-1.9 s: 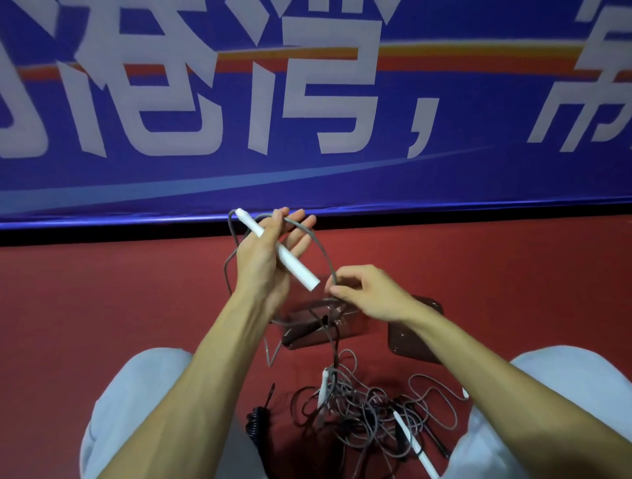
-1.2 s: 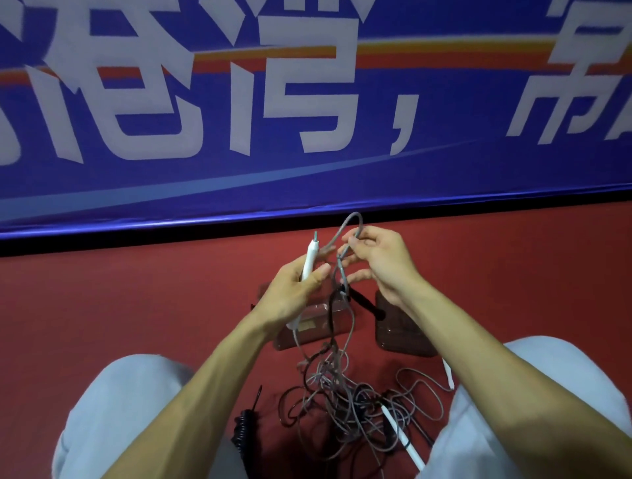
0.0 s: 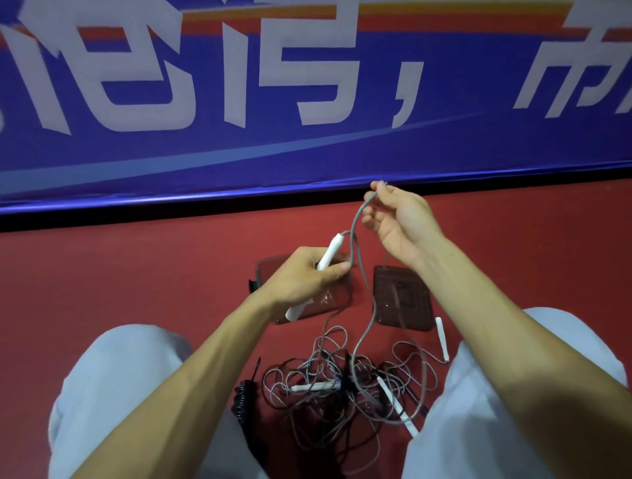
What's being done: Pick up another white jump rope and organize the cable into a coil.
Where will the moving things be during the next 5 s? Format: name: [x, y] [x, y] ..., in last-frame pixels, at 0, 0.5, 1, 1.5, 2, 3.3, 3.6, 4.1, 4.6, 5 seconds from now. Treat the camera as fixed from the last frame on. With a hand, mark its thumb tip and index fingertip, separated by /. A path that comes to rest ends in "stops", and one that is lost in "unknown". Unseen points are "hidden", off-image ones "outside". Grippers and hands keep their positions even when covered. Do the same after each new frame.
white-handled jump rope with gray cord: [320, 269] [287, 249] [262, 235] [313, 262] [287, 245] [321, 270] [301, 254] [252, 218] [278, 243] [327, 275]
left hand: [354, 264]/[349, 274] [306, 214]/[313, 221] [274, 206]/[285, 203] [337, 263]/[351, 257] [304, 211]/[312, 211] [342, 275]/[344, 285] [325, 227]/[331, 237] [237, 170]/[250, 171] [294, 218]/[303, 216] [352, 278]/[349, 288]
right hand: [374, 184]/[370, 186] [343, 228]/[331, 223] [318, 241]/[317, 236] [370, 184]/[368, 175] [350, 219]/[346, 206] [377, 185]/[382, 185] [371, 196]/[359, 202] [323, 293]/[319, 298] [342, 224]/[335, 213] [373, 188]/[379, 180]

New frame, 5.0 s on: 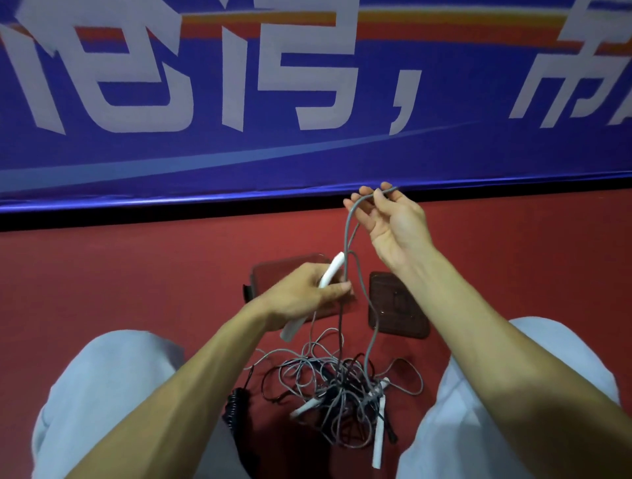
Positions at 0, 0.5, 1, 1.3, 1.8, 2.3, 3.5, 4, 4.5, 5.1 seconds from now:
white-handled jump rope with gray cord: [323, 282] [265, 231] [254, 236] [286, 254] [282, 256] [307, 276] [316, 273] [322, 246] [268, 207] [234, 203]
left hand: [348, 286]/[345, 295] [268, 187]/[278, 191] [254, 194]/[264, 193] [305, 259]/[319, 257] [306, 227]/[310, 233] [322, 251]/[323, 271] [315, 281]/[296, 279] [328, 251]/[299, 266] [292, 207]/[284, 234] [250, 194]/[243, 225]
right hand: [371, 195]/[377, 186] [341, 269]/[314, 252] [297, 283]/[295, 282] [335, 220]/[334, 222] [330, 257]/[317, 261] [350, 232]/[343, 227] [332, 250]/[349, 267] [368, 202]/[362, 230] [315, 264]/[328, 281] [311, 285]/[327, 296]

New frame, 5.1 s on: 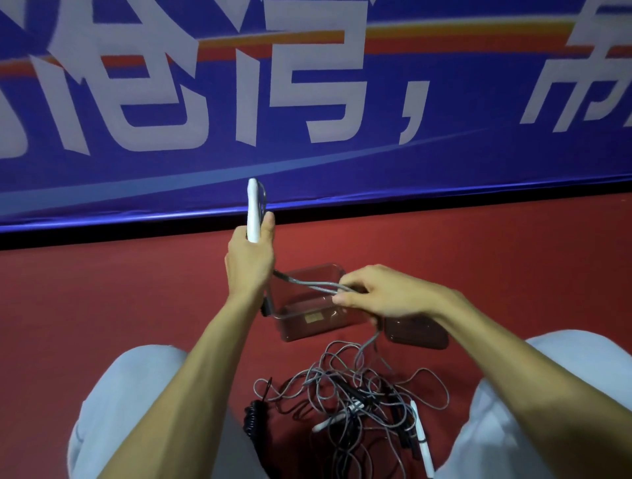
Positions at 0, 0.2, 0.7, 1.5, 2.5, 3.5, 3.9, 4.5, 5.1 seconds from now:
white-handled jump rope with gray cord: [256, 219] [295, 243] [376, 292] [313, 248] [353, 285] [323, 243] [325, 257] [354, 307] [362, 317]
left hand: [271, 210]/[264, 239] [304, 237]/[287, 264] [371, 284]/[352, 303] [295, 245]/[298, 277] [343, 262]/[332, 278] [304, 238]/[315, 263] [322, 262]/[322, 271] [343, 323]/[341, 314] [346, 328]/[337, 320]
right hand: [332, 297]/[348, 308] [350, 269]/[349, 273] [363, 246]/[381, 239] [348, 308]/[323, 297] [356, 253]/[363, 265] [347, 313]/[343, 308] [373, 274]/[367, 285] [348, 270]/[349, 270] [359, 258]/[397, 280]

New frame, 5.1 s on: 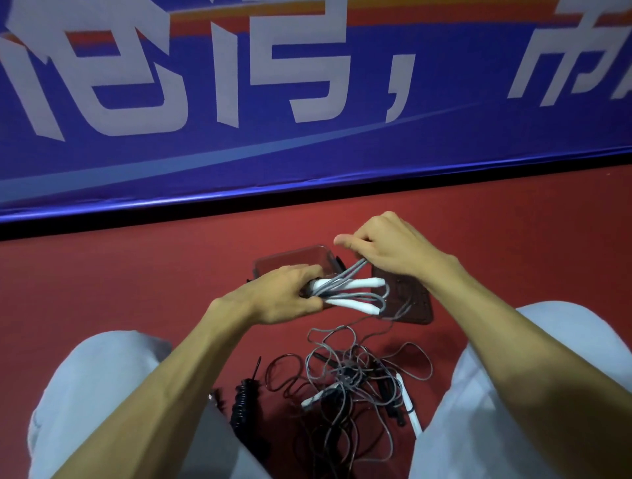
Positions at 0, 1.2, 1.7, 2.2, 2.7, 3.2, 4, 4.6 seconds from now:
white-handled jump rope with gray cord: [338, 292] [308, 262] [335, 289] [309, 226] [300, 237] [309, 273] [316, 233] [283, 225]
left hand: [323, 304]/[313, 297] [300, 278]/[300, 260] [343, 304]/[317, 293] [298, 237]/[316, 212] [301, 249]/[297, 243] [305, 288]/[303, 269] [309, 240]/[316, 245] [292, 236]/[284, 229]
right hand: [334, 235]/[372, 256] [337, 280]/[340, 285] [332, 251]/[343, 248] [330, 251]/[327, 251] [350, 272]/[338, 274] [333, 263]/[319, 263] [334, 230]/[326, 232] [336, 268]/[333, 272]

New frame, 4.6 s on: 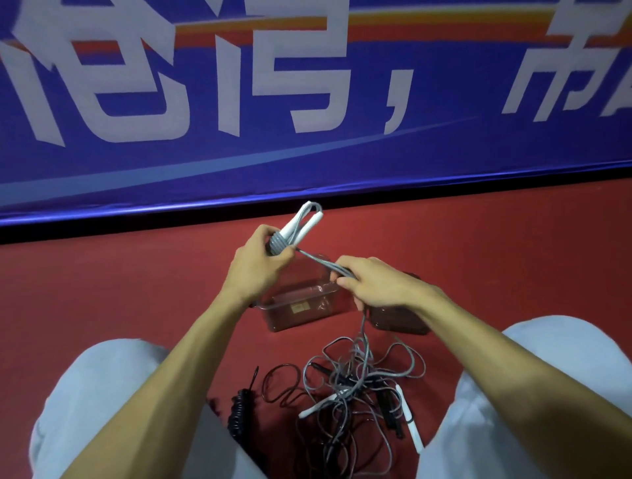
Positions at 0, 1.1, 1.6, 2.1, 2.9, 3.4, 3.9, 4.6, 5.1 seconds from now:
white-handled jump rope with gray cord: [286, 235] [324, 265] [290, 237] [300, 262] [323, 295] [305, 254] [281, 243] [319, 283] [330, 295]
left hand: [294, 246]/[287, 239] [328, 275]/[329, 272] [289, 232]/[302, 221] [301, 271]/[293, 258] [332, 301]/[322, 286] [309, 245]/[321, 221] [285, 223]/[293, 228] [321, 293]/[319, 271] [355, 309]/[334, 292]
right hand: [338, 279]/[335, 282] [342, 254]/[341, 247] [330, 285]/[334, 286] [330, 278]/[335, 293] [334, 275]/[340, 267] [331, 274]/[336, 281] [326, 299]/[324, 295] [348, 270]/[328, 271] [346, 262]/[334, 257]

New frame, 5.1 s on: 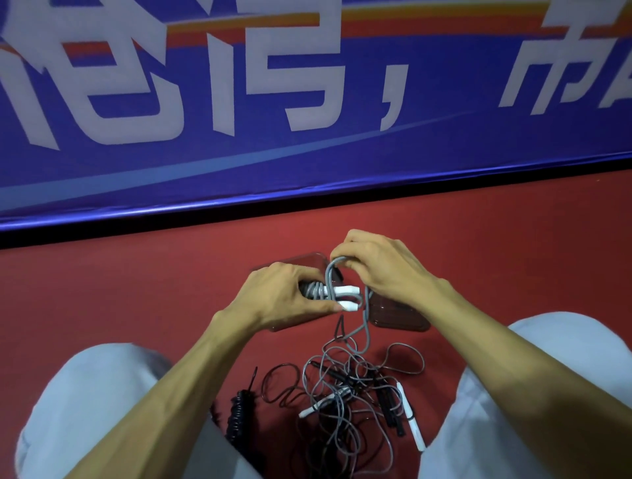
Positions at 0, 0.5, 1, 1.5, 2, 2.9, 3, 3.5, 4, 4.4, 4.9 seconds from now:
white-handled jump rope with gray cord: [324, 294] [305, 261] [298, 259] [300, 274] [322, 287] [284, 256] [282, 258] [287, 263] [328, 293] [328, 286] [306, 268]
left hand: [348, 308]/[328, 291] [312, 246]/[324, 216] [303, 240]/[305, 243] [310, 284]/[306, 263] [346, 298]/[337, 278] [294, 233]/[298, 217] [291, 233]/[296, 223] [299, 267]/[291, 242] [349, 309]/[352, 288] [358, 291]/[354, 290] [314, 248]/[329, 233]
right hand: [340, 260]/[328, 256] [332, 253]/[330, 259] [329, 283]/[328, 280] [324, 283]/[324, 287] [327, 263]/[339, 262] [320, 264]/[316, 273] [319, 269]/[311, 267] [335, 289]/[342, 291] [337, 250]/[327, 254] [339, 246]/[336, 248] [332, 257]/[341, 277]

